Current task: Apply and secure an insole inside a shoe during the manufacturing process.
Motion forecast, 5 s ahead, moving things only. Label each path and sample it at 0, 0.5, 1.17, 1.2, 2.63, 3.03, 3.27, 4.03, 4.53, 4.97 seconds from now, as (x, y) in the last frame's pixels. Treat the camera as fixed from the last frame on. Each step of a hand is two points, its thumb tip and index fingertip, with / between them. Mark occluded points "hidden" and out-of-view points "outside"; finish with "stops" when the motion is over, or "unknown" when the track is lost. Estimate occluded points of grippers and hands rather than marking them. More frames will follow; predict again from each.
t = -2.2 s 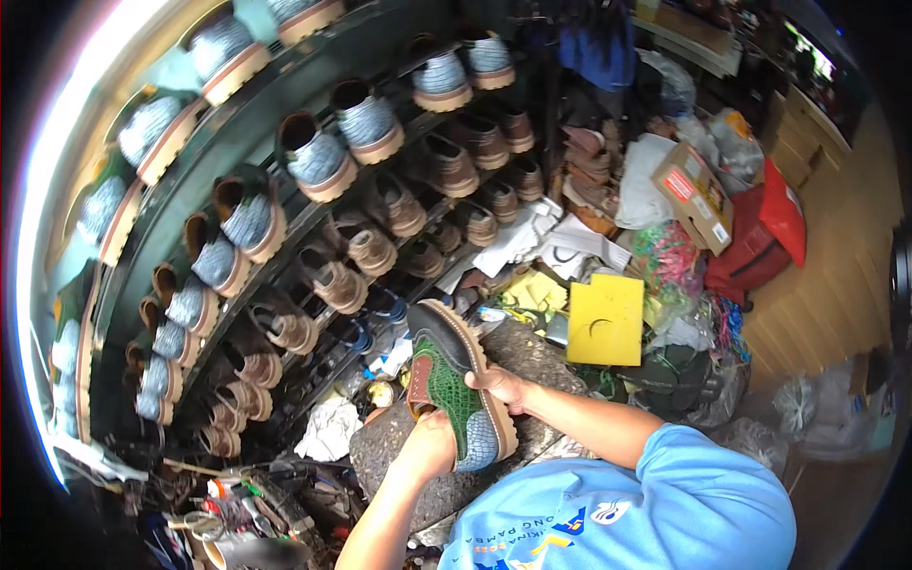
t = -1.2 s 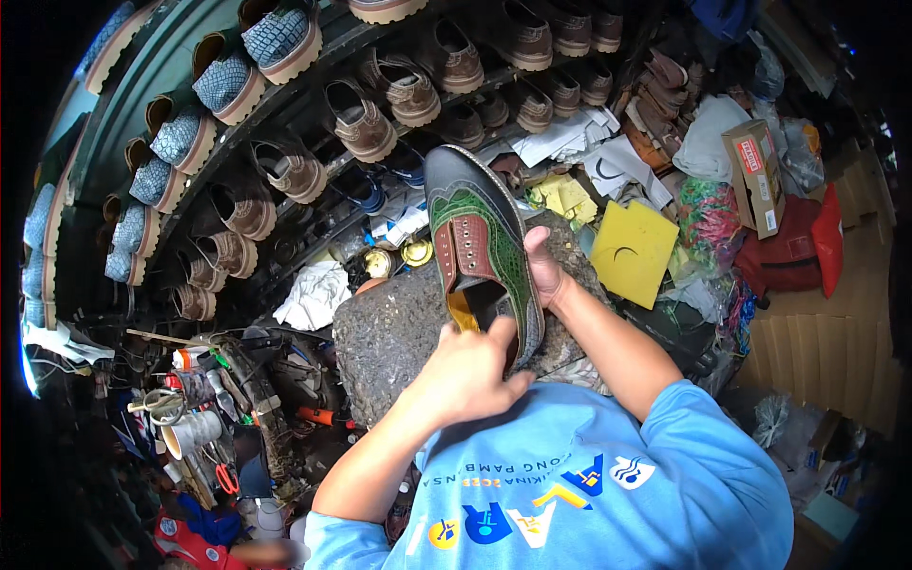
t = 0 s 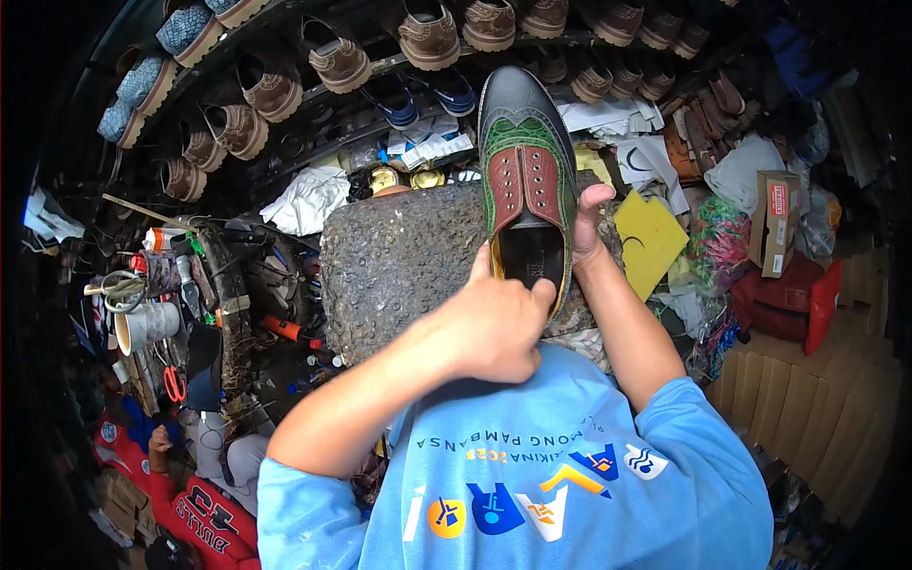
green, brown and black brogue shoe: (526, 188) (512, 196) (572, 202) (573, 201) hidden hidden hidden hidden hidden hidden
green, brown and black brogue shoe: hidden hidden hidden hidden hidden hidden hidden (408, 190) (504, 220) (518, 231)
black heel insole with logo: hidden hidden hidden hidden hidden hidden hidden (228, 284) (363, 296) (366, 299)
left hand: (515, 347)/(526, 300) (487, 326)/(505, 296) (399, 311)/(379, 259) (349, 292)/(335, 269) unknown
right hand: (617, 191)/(510, 161) (598, 185)/(494, 165) (658, 214)/(547, 163) (665, 211)/(555, 163) (503, 292)/(494, 286) (629, 274)/(629, 282) (617, 287)/(616, 288) (521, 159)/(432, 159) (561, 187)/(500, 185) (581, 189)/(515, 183)

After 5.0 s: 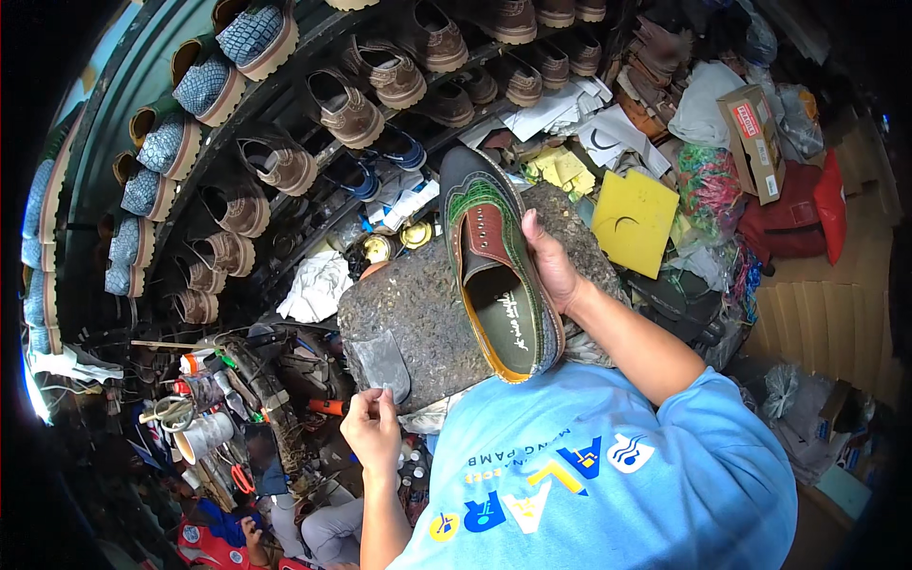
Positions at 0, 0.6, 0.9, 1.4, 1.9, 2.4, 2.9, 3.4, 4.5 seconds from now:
green, brown and black brogue shoe: (496, 264) (494, 239) (499, 237) (501, 236) (501, 235) (497, 232) (492, 223) (495, 236) (509, 224)
left hand: (388, 392)/(382, 395) (530, 384)/(515, 370) (511, 380)/(509, 349) (524, 383)/(507, 326) (550, 374)/(508, 296) (548, 384)/(501, 292) (561, 332)/(492, 285) (533, 416)/(485, 332) (505, 322)/(512, 288)
right hand: (532, 208)/(476, 223) (565, 213)/(469, 217) (553, 212)/(473, 218) (552, 206)/(476, 210) (554, 204)/(471, 211) (544, 202)/(468, 214) (542, 206)/(463, 210) (538, 210)/(469, 214) (557, 199)/(477, 219)

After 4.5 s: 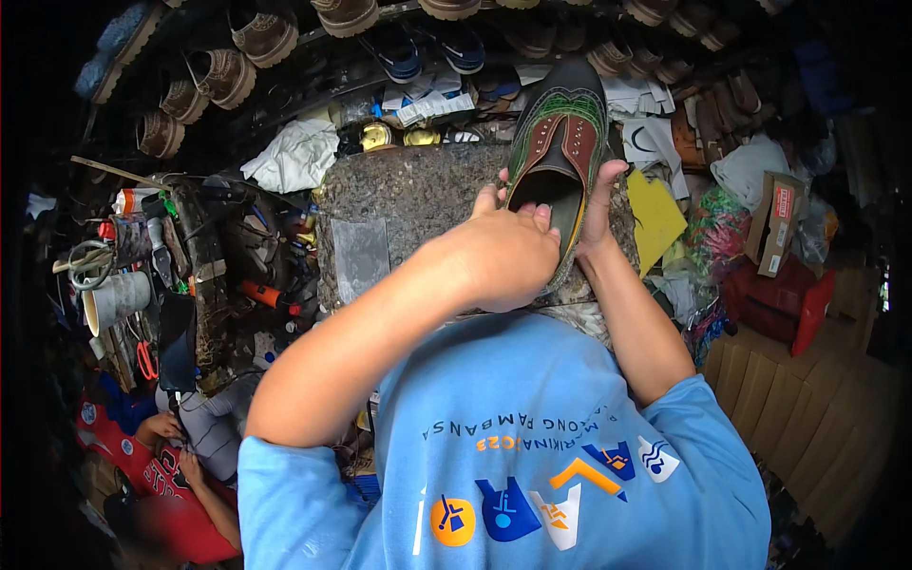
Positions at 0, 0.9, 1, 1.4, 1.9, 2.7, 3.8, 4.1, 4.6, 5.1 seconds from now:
green, brown and black brogue shoe: (556, 164) (567, 155) (562, 154) (563, 159) (575, 166) (561, 158) (564, 172) (544, 201) (554, 206) (546, 208)
black heel insole with logo: (359, 256) (359, 256) (359, 256) (359, 256) (359, 256) (359, 256) (359, 256) (356, 262) (349, 256) (357, 226)
left hand: (530, 260)/(543, 227) (536, 213)/(547, 196) (534, 201)/(545, 184) (520, 222)/(533, 204) (509, 306)/(560, 253) (544, 319)/(537, 238) (512, 341)/(540, 264) (359, 268)/(317, 235) (345, 277)/(328, 272) (339, 242)/(338, 244)
right hand: (632, 165)/(526, 142) (618, 181)/(519, 137) (602, 181)/(512, 141) (588, 176)/(508, 146) (623, 181)/(526, 143) (621, 185)/(519, 143) (627, 186)/(525, 143) (606, 163)/(498, 163) (611, 221)/(600, 210) (612, 235)/(603, 229)

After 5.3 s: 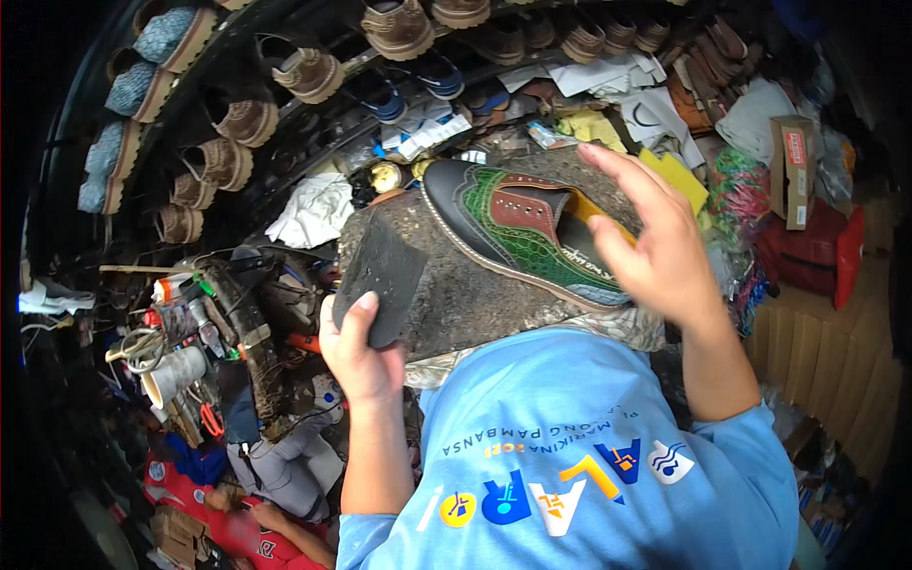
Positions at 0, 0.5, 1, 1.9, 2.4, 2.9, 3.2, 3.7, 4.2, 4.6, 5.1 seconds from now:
green, brown and black brogue shoe: (524, 231) (524, 231) (524, 231) (524, 231) (524, 231) (524, 231) (524, 231) (525, 239) (535, 260) (545, 250) (503, 246)
black heel insole with logo: (380, 281) (490, 246) (510, 303) (508, 332) (502, 325) (461, 281) (468, 309) (301, 274) (453, 228) (598, 274) (591, 272)
left hand: (371, 295)/(361, 288) (631, 380)/(614, 258) (467, 283)/(448, 237) (477, 321)/(445, 282) (475, 321)/(447, 277) (418, 316)/(359, 257) (437, 360)/(423, 322) (344, 325)/(253, 302) (456, 318)/(440, 266) (527, 287)/(553, 272) (536, 291)/(539, 292)
right hand: (591, 240)/(578, 160) (683, 212)/(527, 187) (596, 282)/(524, 198) (504, 290)/(479, 267) (503, 290)/(479, 269) (490, 308)/(468, 268) (500, 350)/(480, 280) (610, 313)/(635, 286) (623, 321)/(646, 245) (621, 333)/(638, 292) (601, 305)/(615, 264)

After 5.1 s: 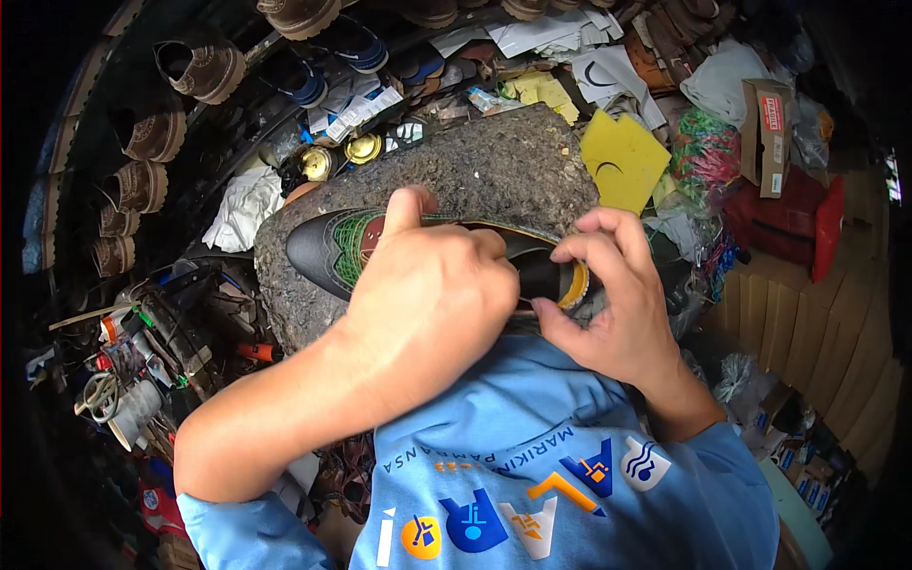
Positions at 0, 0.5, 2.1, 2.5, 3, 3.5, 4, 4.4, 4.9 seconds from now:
green, brown and black brogue shoe: (420, 249) (432, 254) (448, 241) (457, 248) (427, 247) (483, 153) (494, 161) (490, 151) (486, 137)
black heel insole with logo: (533, 271) (529, 276) (498, 280) (482, 249) (482, 249) (494, 262) (479, 235) (493, 209) hidden
left hand: (467, 297)/(470, 299) (487, 316)/(488, 304) (475, 322)/(467, 311) (397, 284)/(430, 239) (506, 330)/(510, 299) (466, 386)/(490, 347) (491, 346)/(473, 278) (523, 329)/(484, 230) (550, 289)/(490, 187)
right hand: (548, 305)/(564, 258) (550, 324)/(565, 262) (545, 306)/(550, 282) (556, 303)/(548, 281) (563, 289)/(570, 281) (588, 120)/(431, 128) (584, 139)/(458, 122) (588, 132)/(456, 123) (572, 127)/(446, 125)

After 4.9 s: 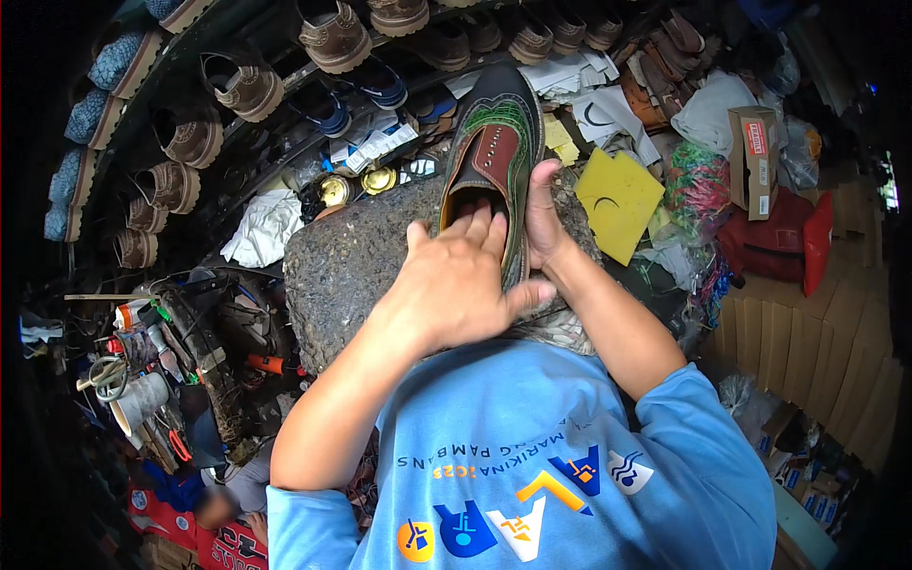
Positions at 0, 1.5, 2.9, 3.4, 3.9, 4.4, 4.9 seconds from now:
green, brown and black brogue shoe: (493, 168) (503, 178) (501, 184) (501, 178) (462, 210) (466, 197) (465, 189)
black heel insole with logo: hidden (492, 235) (495, 250) (497, 235) (482, 257) (486, 262) (490, 267)
left hand: (546, 299)/(496, 212) (511, 326)/(492, 258) (520, 349)/(497, 275) (504, 305)/(499, 249) (516, 324)/(522, 303) (510, 342)/(508, 334) (496, 337)/(521, 321)
right hand: (565, 160)/(459, 159) (582, 168)/(477, 167) (583, 168)/(474, 163) (580, 167)/(471, 165) (529, 227)/(514, 193) (513, 277)/(508, 264) (500, 243)/(488, 237)

